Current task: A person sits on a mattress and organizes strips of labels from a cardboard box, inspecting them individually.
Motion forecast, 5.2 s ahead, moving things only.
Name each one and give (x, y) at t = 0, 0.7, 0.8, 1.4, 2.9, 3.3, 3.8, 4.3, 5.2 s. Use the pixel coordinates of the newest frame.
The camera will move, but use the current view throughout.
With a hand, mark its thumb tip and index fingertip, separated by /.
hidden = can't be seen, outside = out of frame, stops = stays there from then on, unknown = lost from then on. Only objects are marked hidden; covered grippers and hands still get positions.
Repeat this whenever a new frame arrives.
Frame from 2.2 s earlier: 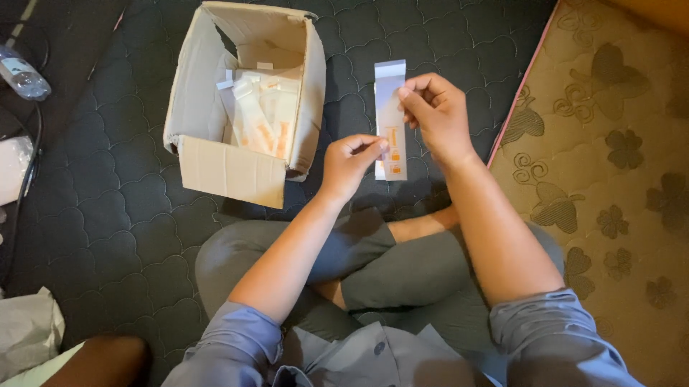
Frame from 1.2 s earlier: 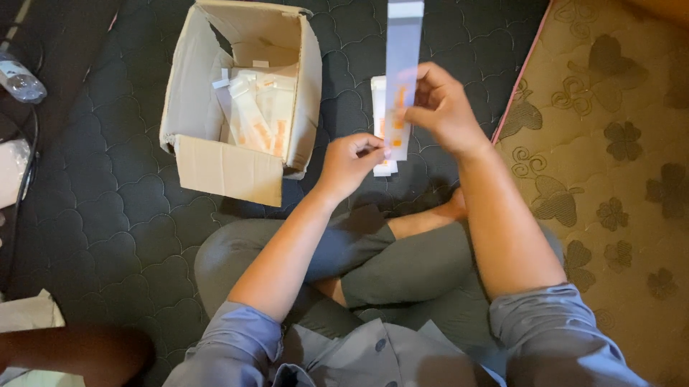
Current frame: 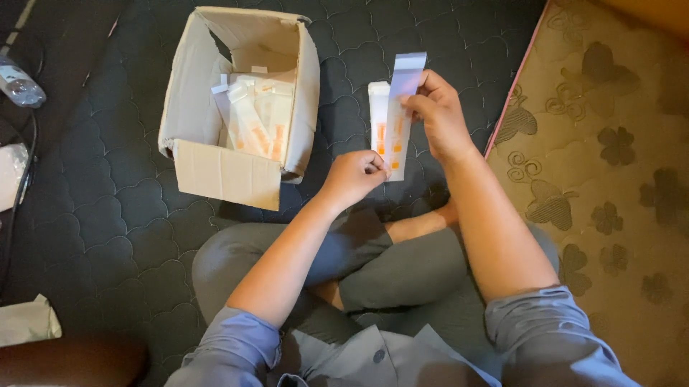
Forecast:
translucent label strip with orange print: (402, 116) (413, 105) (405, 104) (361, 97) (338, 96) (331, 102) (331, 121) (323, 114) (337, 99)
left hand: (386, 174)/(386, 176) (369, 166)/(371, 170) (347, 157)/(347, 157) (294, 104)/(296, 100) (273, 100)/(274, 96) (324, 110)/(319, 112) (361, 127)/(352, 117) (345, 119)/(337, 116) (273, 97)/(274, 98)
right hand: (405, 100)/(405, 94) (433, 81)/(435, 73) (441, 82)/(444, 70) (408, 103)/(416, 99) (390, 101)/(398, 100) (385, 106)/(393, 105) (365, 124)/(373, 121) (370, 121)/(379, 116) (391, 105)/(401, 105)

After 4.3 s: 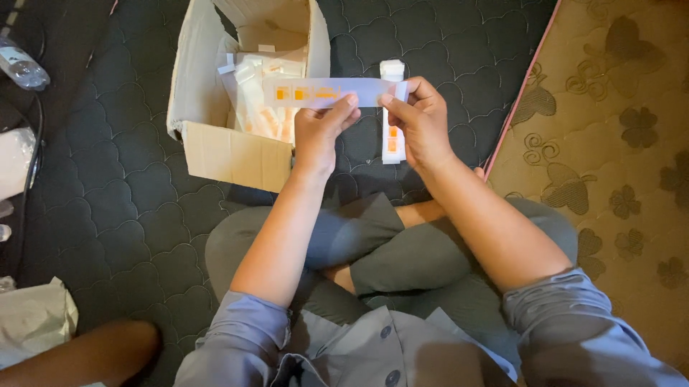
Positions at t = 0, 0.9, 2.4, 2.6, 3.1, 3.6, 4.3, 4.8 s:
translucent label strip with orange print: (335, 92) (349, 76) (364, 69) (370, 70) (388, 78) (400, 96) (353, 79) (338, 98)
left hand: (357, 97)/(349, 94) (283, 74)/(284, 75) (284, 80)/(291, 71) (299, 80)/(295, 71) (321, 88)/(312, 83) (346, 106)/(341, 101) (303, 80)/(283, 68) (366, 105)/(360, 104)
right hand: (382, 99)/(392, 95) (405, 82)/(416, 81) (435, 67)/(435, 58) (429, 67)/(436, 55) (389, 101)/(383, 93) (372, 108)/(378, 103) (405, 81)/(412, 79) (382, 99)/(391, 93)

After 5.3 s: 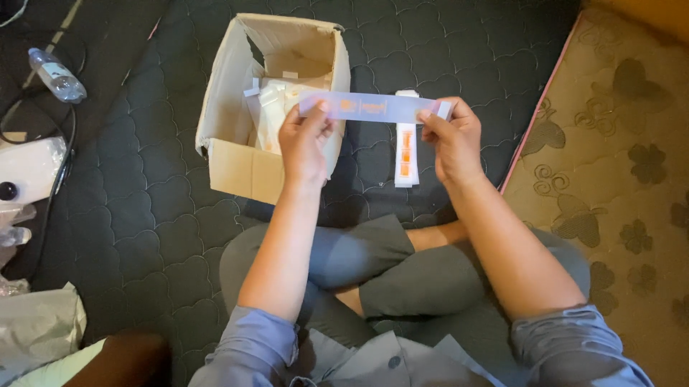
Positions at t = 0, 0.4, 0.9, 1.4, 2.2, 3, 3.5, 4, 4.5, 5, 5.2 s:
translucent label strip with orange print: (375, 108) (379, 106) (381, 105) (381, 105) (385, 104) (421, 102) (448, 128) (431, 121) (390, 131) (396, 130) (420, 124)
left hand: (325, 105)/(320, 103) (318, 104)/(312, 99) (320, 105)/(313, 101) (320, 105)/(314, 101) (324, 106)/(317, 102) (360, 126)/(353, 116) (418, 190)/(414, 186) (413, 184)/(413, 180) (384, 130)/(381, 126) (393, 136)/(390, 134) (408, 157)/(411, 154)
right hand: (420, 112)/(430, 110) (425, 110)/(435, 105) (427, 108)/(437, 105) (428, 107)/(438, 104) (434, 103)/(443, 102) (471, 87)/(483, 86) (471, 86)/(478, 78) (443, 99)/(442, 87) (392, 132)/(396, 116) (406, 120)/(409, 110) (432, 103)/(435, 96)

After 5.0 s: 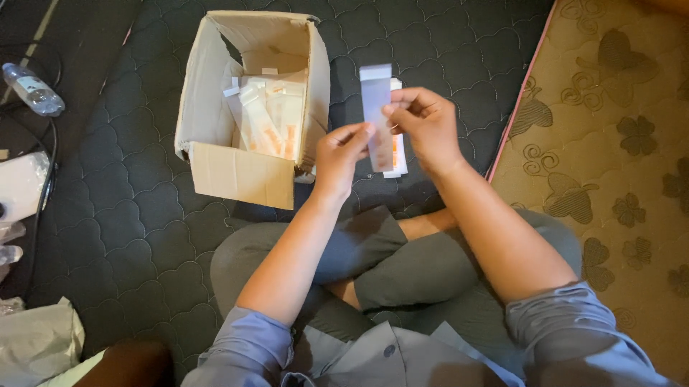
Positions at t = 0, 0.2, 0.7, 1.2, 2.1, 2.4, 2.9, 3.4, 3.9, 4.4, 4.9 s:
translucent label strip with orange print: (378, 118) (401, 110) (420, 96) (384, 76) (404, 117) (403, 115) (393, 134) (388, 131) stops
left hand: (374, 124)/(372, 123) (391, 145)/(395, 142) (398, 161)/(399, 164) (386, 140)/(386, 136) (392, 177)/(397, 181) (389, 168)/(391, 170) (386, 171)/(383, 158) (385, 165)/(377, 155) (387, 175)/(374, 161) (245, 123)/(247, 122) (194, 88)/(193, 84)
right hand: (387, 108)/(390, 97) (411, 87)/(414, 80) (437, 73)/(442, 62) (389, 139)/(387, 106) (414, 89)/(419, 91) (416, 89)/(414, 89) (404, 116)/(405, 101) (399, 113)/(400, 101) (377, 105)/(377, 92) (317, 119)/(311, 111) (225, 48)/(219, 42)

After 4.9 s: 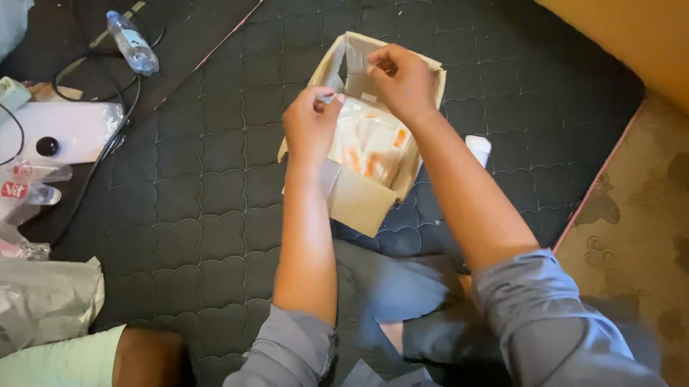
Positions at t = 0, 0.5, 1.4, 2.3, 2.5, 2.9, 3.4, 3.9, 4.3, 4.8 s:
translucent label strip with orange print: (349, 142) (344, 136) (351, 143) (354, 136) (355, 120) (369, 101) (464, 119) (494, 174) (484, 179) (486, 178)
left hand: (339, 98)/(335, 94) (364, 117)/(351, 102) (342, 143)/(331, 130) (343, 132)/(342, 133) (346, 122)/(351, 126) (355, 98)/(360, 101) (456, 143)/(456, 139) (516, 198)/(515, 195) (506, 196)/(499, 194) (514, 186)/(503, 180)
right hand: (374, 69)/(370, 63) (364, 145)/(366, 143) (361, 148)/(365, 147) (366, 127)/(357, 124) (370, 111)/(359, 101) (385, 94)/(382, 80) (487, 140)/(495, 116) (530, 186)/(537, 165) (537, 169)/(536, 163) (532, 170)/(530, 163)

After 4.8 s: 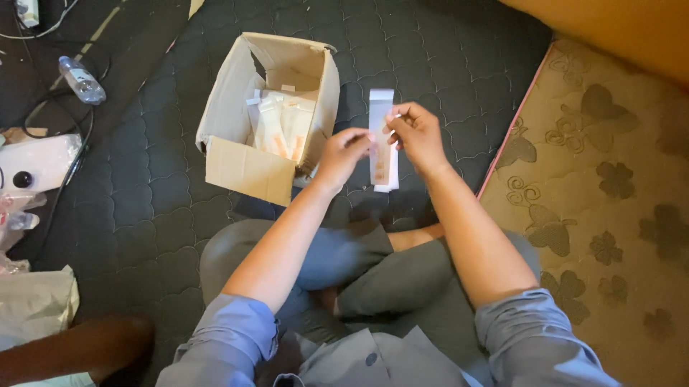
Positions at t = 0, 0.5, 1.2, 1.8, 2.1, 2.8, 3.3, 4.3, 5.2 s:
translucent label strip with orange print: (380, 138) (370, 141) (385, 137) (402, 135) (403, 136) (399, 136) (396, 134) (393, 103) (400, 133)
left hand: (376, 135)/(374, 133) (362, 122)/(361, 122) (378, 144)/(376, 143) (388, 181)/(390, 179) (388, 185)/(390, 185) (386, 199)/(385, 196) (388, 185)/(386, 183) (346, 119)/(345, 119) (368, 135)/(369, 135)
right hand: (390, 118)/(390, 113) (377, 131)/(377, 128) (398, 116)/(397, 115) (415, 107)/(414, 108) (415, 107)/(414, 108) (412, 108)/(411, 109) (413, 108)/(412, 109) (432, 108)/(434, 108) (371, 141)/(374, 141)

